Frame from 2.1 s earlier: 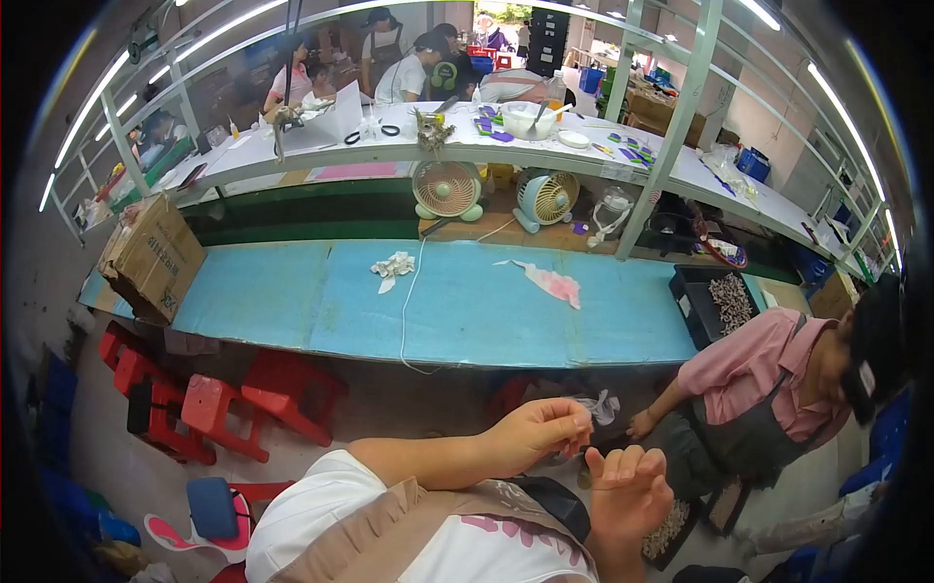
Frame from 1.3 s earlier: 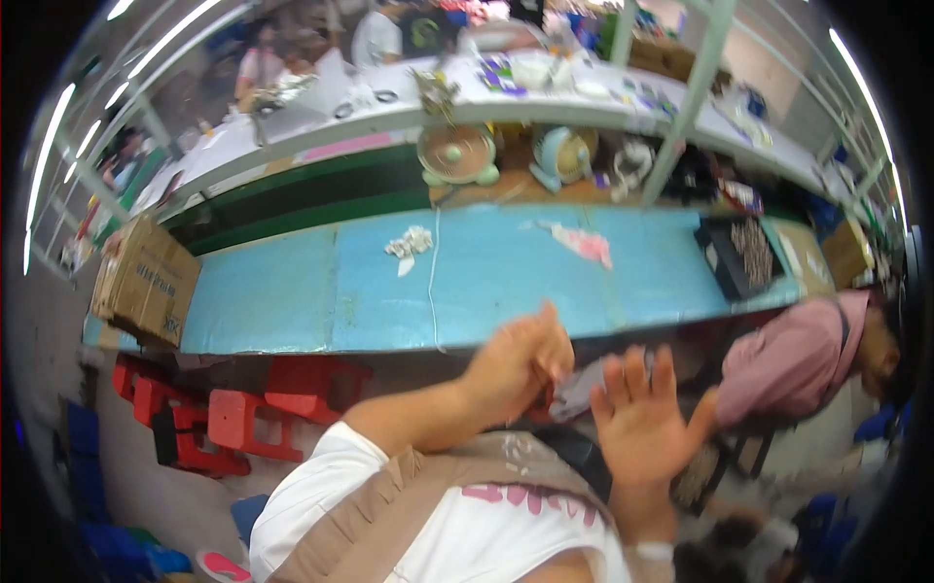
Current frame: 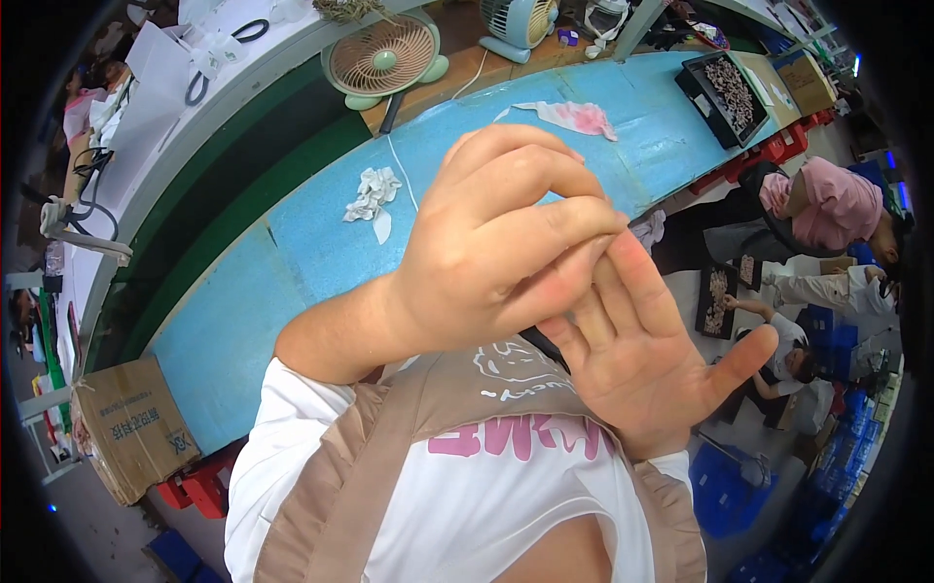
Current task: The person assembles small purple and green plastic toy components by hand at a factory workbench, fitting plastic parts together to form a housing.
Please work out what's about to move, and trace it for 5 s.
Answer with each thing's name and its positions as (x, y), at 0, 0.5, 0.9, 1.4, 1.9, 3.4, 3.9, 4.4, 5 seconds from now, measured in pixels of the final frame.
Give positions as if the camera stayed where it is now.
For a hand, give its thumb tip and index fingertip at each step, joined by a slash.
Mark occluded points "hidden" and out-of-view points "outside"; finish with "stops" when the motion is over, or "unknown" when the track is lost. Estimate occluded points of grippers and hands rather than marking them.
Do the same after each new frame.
left hand: (566, 232)/(605, 216) (566, 249)/(588, 220) (578, 262)/(595, 235) (575, 295)/(600, 260) (577, 313)/(603, 273) (564, 329)/(581, 294) (568, 331)/(593, 293) (565, 333)/(582, 298) (551, 324)/(565, 299)
right hand: (777, 330)/(608, 229) (755, 265)/(575, 212) (760, 318)/(581, 227) (750, 327)/(573, 248) (750, 344)/(578, 259) unknown

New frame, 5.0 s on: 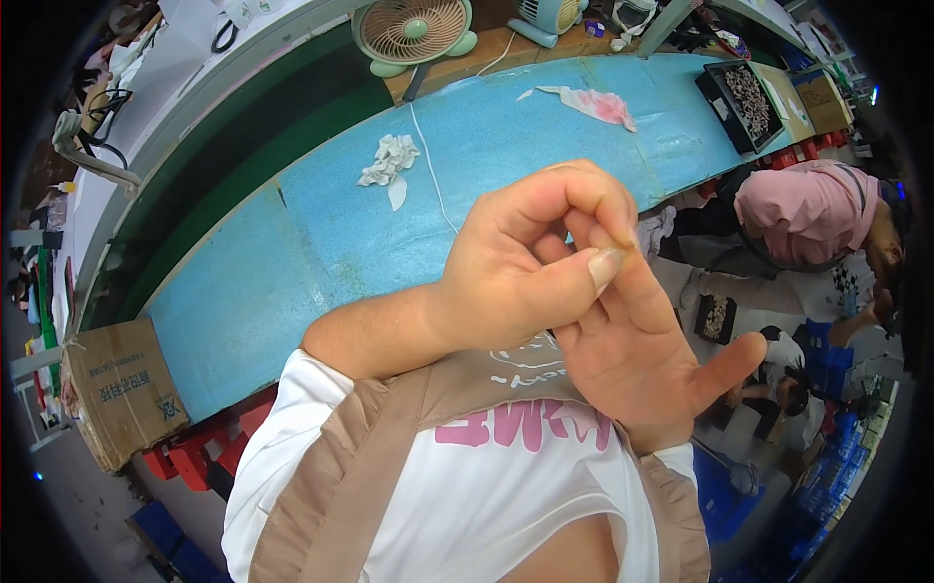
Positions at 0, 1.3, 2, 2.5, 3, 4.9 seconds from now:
left hand: (606, 261)/(621, 238) (626, 250)/(648, 217) (739, 270)/(759, 248) (757, 322)/(776, 305) (761, 304)/(775, 289) (753, 283)/(769, 273)
right hand: (774, 336)/(606, 217) (777, 330)/(633, 211) (808, 344)/(752, 244) (818, 391)/(769, 295) (820, 379)/(772, 275) (821, 372)/(774, 266)

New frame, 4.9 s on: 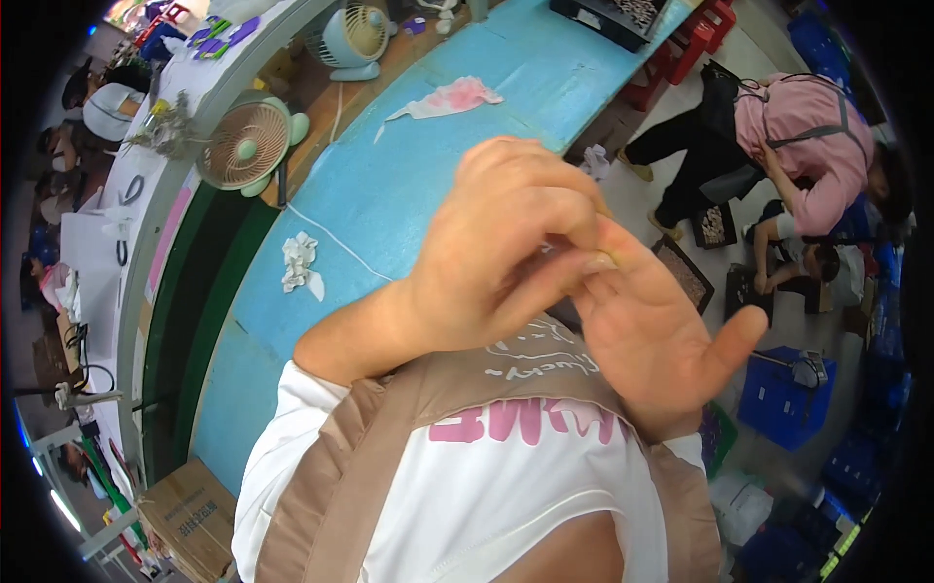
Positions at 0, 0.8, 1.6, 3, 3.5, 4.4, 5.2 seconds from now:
left hand: (584, 254)/(582, 240) (605, 273)/(614, 261) (645, 255)/(666, 233) (656, 286)/(687, 244) (653, 268)/(678, 250) (623, 261)/(657, 233) (598, 252)/(635, 239)
right hand: (778, 319)/(599, 217) (774, 299)/(602, 235) (754, 246)/(639, 188) (740, 247)/(665, 221) (750, 259)/(668, 236) (787, 347)/(649, 235) (782, 356)/(633, 235)

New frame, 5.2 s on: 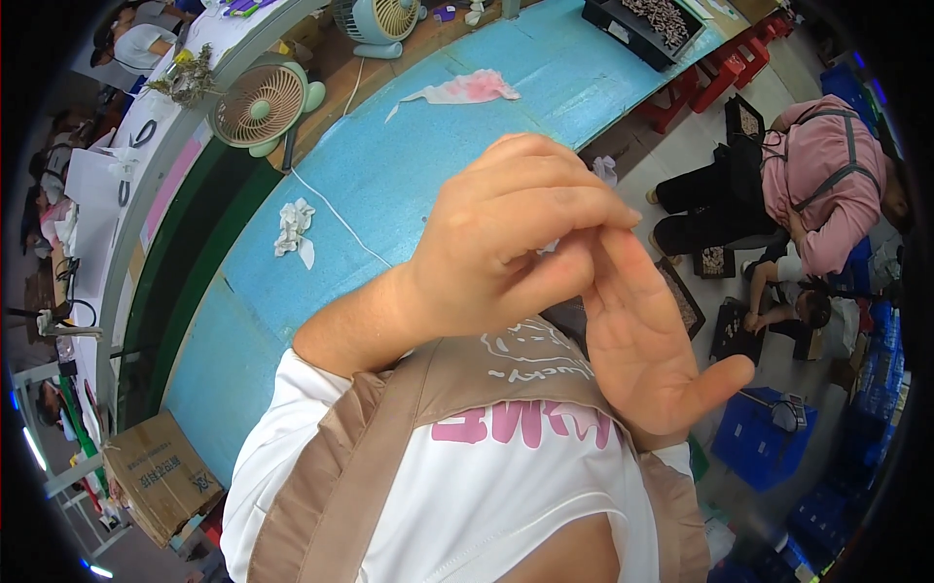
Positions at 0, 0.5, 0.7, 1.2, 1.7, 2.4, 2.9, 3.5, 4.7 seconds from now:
left hand: (578, 231)/(615, 219) (598, 248)/(600, 232) (594, 242)/(608, 226) (599, 241)/(600, 232) (591, 217)/(598, 207) (567, 247)/(609, 231) (582, 236)/(614, 217) (564, 230)/(598, 207) (578, 222)/(611, 211)

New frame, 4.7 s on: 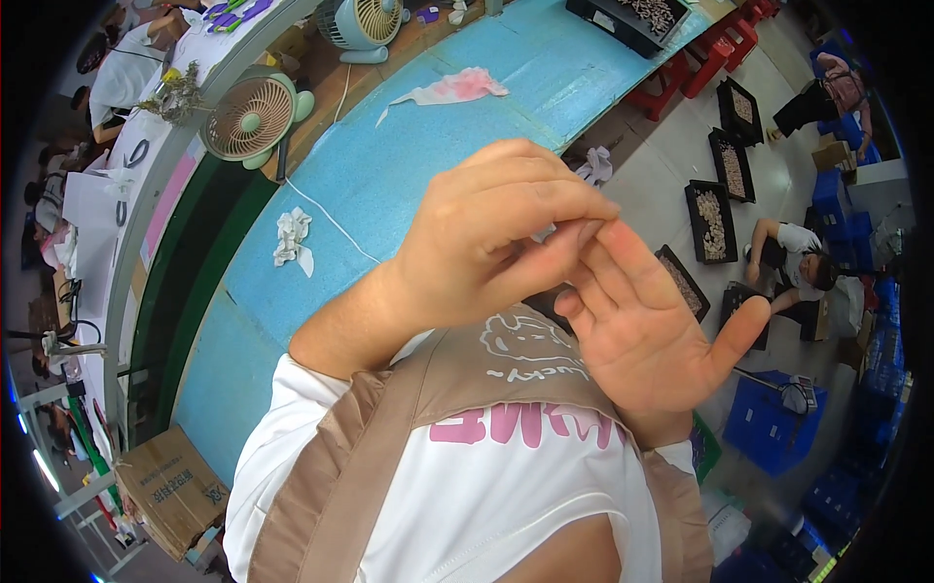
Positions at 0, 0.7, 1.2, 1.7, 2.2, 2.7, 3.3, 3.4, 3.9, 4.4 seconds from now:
left hand: (569, 223)/(601, 211) (557, 224)/(593, 206) (564, 219)/(601, 207) (572, 225)/(604, 207) (562, 190)/(599, 184) (520, 161)/(586, 170) (453, 127)/(646, 193) (446, 133)/(644, 189) unknown
right hand: (769, 300)/(600, 219) (766, 295)/(594, 220) (758, 282)/(594, 215) (755, 280)/(603, 215) (763, 291)/(623, 199) (786, 369)/(676, 213) (792, 344)/(754, 261) (793, 346)/(751, 262) (788, 335)/(751, 259) (795, 345)/(764, 280)

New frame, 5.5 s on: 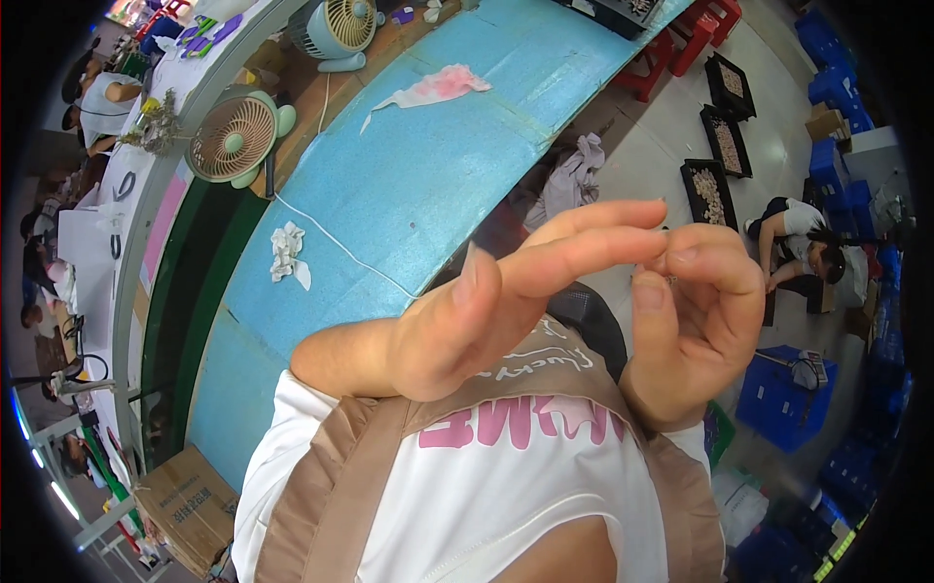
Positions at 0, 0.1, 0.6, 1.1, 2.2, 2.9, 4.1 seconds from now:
left hand: (417, 255)/(655, 236) (402, 280)/(656, 246) (391, 356)/(638, 248) (487, 375)/(647, 247) (429, 386)/(638, 263) (470, 363)/(630, 259) (420, 195)/(663, 268)
right hand: (628, 276)/(677, 253) (625, 271)/(679, 253) (622, 270)/(675, 263) (614, 281)/(671, 282) (608, 274)/(655, 278) (620, 275)/(658, 272) (643, 278)/(693, 281)

